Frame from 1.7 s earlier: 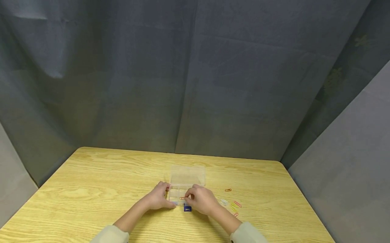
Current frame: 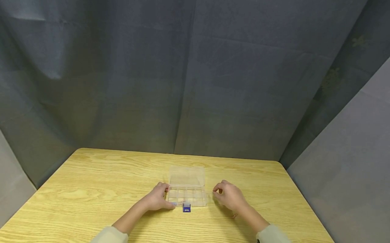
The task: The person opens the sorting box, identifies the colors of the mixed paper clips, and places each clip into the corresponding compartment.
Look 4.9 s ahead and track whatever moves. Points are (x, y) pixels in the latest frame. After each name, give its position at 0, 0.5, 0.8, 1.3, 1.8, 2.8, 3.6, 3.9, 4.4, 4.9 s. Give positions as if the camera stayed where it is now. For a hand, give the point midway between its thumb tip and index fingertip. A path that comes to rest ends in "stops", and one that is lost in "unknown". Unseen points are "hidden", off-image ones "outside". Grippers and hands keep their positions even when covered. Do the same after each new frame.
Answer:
red paper clip: (227, 190) (227, 190) (227, 190) (227, 190) (227, 190) (226, 187) (215, 187) (210, 186) (203, 187) (196, 192)
right hand: (219, 191) (231, 191) (236, 191) (236, 190) (233, 189) (232, 187) (222, 187) (217, 186) (210, 187) (204, 191)

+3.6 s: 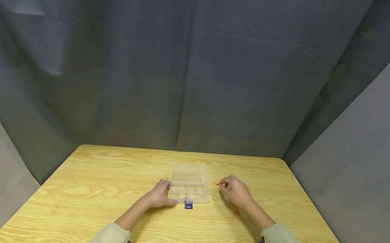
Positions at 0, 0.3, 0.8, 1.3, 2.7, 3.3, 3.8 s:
red paper clip: (218, 184) (212, 184) (205, 185) (198, 189) (185, 194) stops
right hand: (224, 185) (219, 184) (213, 184) (206, 188) (193, 193) stops

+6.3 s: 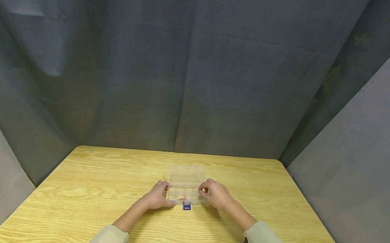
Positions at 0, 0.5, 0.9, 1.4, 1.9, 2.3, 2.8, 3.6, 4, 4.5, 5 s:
pink paper clip: (237, 202) (237, 202) (237, 202) (237, 202) (237, 202) (237, 202) (237, 202) (236, 203) (234, 200) (226, 197) (216, 195)
right hand: (205, 190) (215, 189) (222, 190) (229, 193) (236, 195) (240, 198) (244, 203) (243, 202) (241, 199) (233, 195) (223, 193)

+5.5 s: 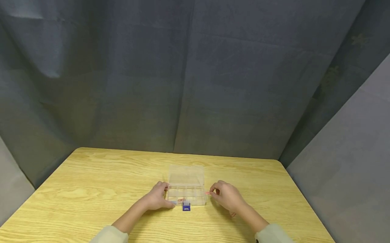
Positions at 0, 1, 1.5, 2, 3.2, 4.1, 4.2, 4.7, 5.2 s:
pink paper clip: (208, 193) (193, 193) (189, 195) (191, 197) stops
right hand: (216, 191) (201, 191) (198, 193) (199, 195) (218, 193) (235, 205) (237, 206) (239, 211) (239, 211)

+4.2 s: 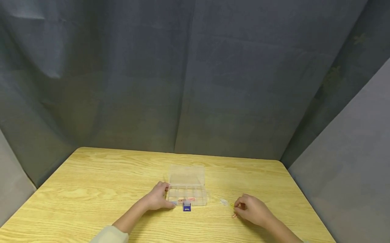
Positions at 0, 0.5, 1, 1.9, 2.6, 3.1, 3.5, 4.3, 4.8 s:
pink paper clip: (234, 215) (234, 215) (234, 215) (231, 214) (223, 207) (215, 199) (208, 195) (194, 195) (192, 196)
right hand: (238, 207) (241, 212) (240, 212) (238, 211) (230, 203) (222, 197) (216, 193) (203, 193) (202, 194)

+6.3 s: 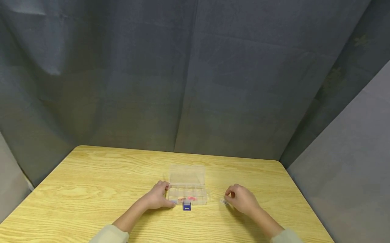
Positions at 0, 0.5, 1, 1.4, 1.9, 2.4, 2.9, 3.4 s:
yellow paper clip: hidden hidden hidden (231, 208) (230, 208) (229, 206) (224, 200) (216, 197)
right hand: (230, 196) (236, 202) (236, 207) (236, 208) (236, 209) (236, 207) (232, 200) (224, 197)

